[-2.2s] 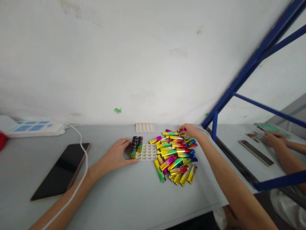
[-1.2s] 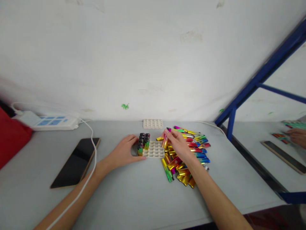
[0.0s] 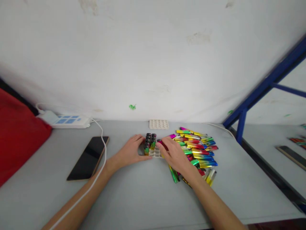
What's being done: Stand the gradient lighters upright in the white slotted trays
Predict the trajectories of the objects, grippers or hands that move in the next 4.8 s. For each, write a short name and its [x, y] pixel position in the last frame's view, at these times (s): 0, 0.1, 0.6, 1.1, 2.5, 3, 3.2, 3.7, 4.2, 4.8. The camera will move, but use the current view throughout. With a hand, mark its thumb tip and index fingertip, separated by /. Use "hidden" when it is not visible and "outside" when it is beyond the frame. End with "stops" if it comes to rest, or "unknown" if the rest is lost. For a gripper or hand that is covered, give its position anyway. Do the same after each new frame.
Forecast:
magenta-gold gradient lighter: [162, 144] [161, 143] [153, 146] [153, 147] [153, 147] [153, 147] [153, 147] hidden hidden hidden
red-gold gradient lighter: hidden hidden hidden hidden [168, 139] [170, 140] [163, 143] [154, 149] [150, 152] [150, 152]
right hand: [157, 143]/[161, 150] [156, 145]/[160, 151] [150, 152]/[155, 151] [183, 136]/[182, 138] [165, 127]/[168, 143] [168, 130]/[161, 141] [159, 142]/[160, 146] [154, 151]/[155, 151] [161, 142]/[163, 144] [187, 133]/[185, 133]

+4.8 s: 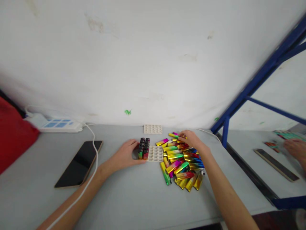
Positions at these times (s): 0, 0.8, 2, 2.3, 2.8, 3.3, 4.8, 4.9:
green-gold gradient lighter: [175, 136] [166, 140] [166, 145] [165, 143] [155, 145] [152, 147] stops
magenta-gold gradient lighter: [179, 135] [179, 135] [179, 135] [179, 135] [179, 135] [179, 135] [168, 135] [169, 135]
left hand: [145, 162]/[141, 150] [145, 163]/[141, 151] [144, 164]/[142, 150] [143, 165]/[142, 151] [143, 168]/[142, 150] [145, 167]/[142, 149] stops
right hand: [179, 138]/[178, 138] [170, 131]/[169, 129] [158, 142]/[164, 152] [158, 139]/[160, 149] [152, 146]/[156, 151] [154, 146]/[155, 146] [167, 133]/[166, 132] [166, 133]/[166, 133]

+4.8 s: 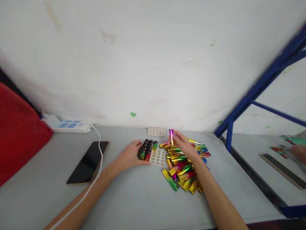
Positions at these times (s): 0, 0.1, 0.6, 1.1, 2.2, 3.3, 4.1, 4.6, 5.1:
magenta-gold gradient lighter: [172, 137] [172, 137] [176, 141] [168, 143] [157, 148] stops
silver-gold gradient lighter: [194, 142] [194, 142] [194, 142] [194, 142] [194, 142] [196, 134] [174, 138] [173, 142] [172, 143]
right hand: [171, 135]/[170, 134] [170, 135]/[169, 135] [169, 137]/[174, 147] [164, 141]/[165, 148] [155, 147]/[158, 149] [192, 135]/[192, 135] [169, 136]/[171, 145] [167, 139]/[171, 150] [167, 140]/[169, 149]

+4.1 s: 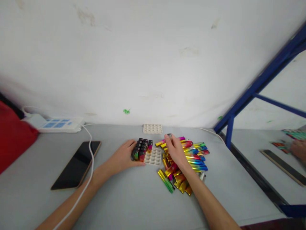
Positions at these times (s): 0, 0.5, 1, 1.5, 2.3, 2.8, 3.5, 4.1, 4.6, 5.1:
silver-gold gradient lighter: [170, 137] [170, 142] [168, 142] [158, 149] [149, 149] stops
silver-gold gradient lighter: [167, 143] [167, 143] [167, 143] [167, 143] [167, 143] [167, 143] [167, 143] [165, 141] [172, 138] [169, 142]
right hand: [165, 135]/[167, 144] [163, 138]/[167, 149] [163, 139]/[165, 148] [155, 147]/[157, 152] [149, 155]/[152, 155] [169, 140]/[165, 140] [179, 140]/[175, 139] [169, 142]/[168, 141] [174, 130]/[170, 132] [163, 138]/[169, 150]

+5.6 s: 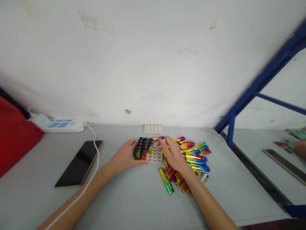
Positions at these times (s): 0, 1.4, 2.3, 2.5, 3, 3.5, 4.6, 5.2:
silver-gold gradient lighter: [162, 143] [150, 152] [150, 152] [150, 152] [150, 152] [150, 152] [150, 152] hidden
magenta-gold gradient lighter: hidden [181, 159] [168, 148] [163, 142] [162, 141] [165, 145] [168, 146] [154, 153]
right hand: [160, 140]/[161, 148] [177, 157]/[175, 158] [165, 150]/[168, 149] [159, 142]/[162, 142] [160, 137]/[159, 141] [157, 143]/[160, 145] [161, 140]/[164, 152] [151, 152]/[153, 155]

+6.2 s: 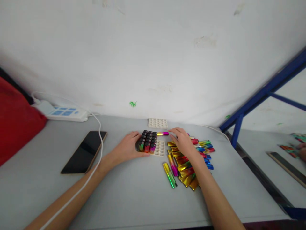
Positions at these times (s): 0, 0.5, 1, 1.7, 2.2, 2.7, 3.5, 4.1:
magenta-gold gradient lighter: [163, 134] [164, 126] [172, 133] [169, 138] [164, 134] [160, 137] stops
magenta-gold gradient lighter: [184, 135] [184, 135] [184, 135] [184, 135] [184, 135] [184, 135] [181, 135] [175, 132]
right hand: [171, 134]/[167, 132] [165, 128]/[165, 127] [171, 126]/[170, 130] [167, 130]/[169, 143] [164, 130]/[159, 134] [159, 137]/[158, 135] [180, 135]/[178, 134] [173, 126]/[170, 134]

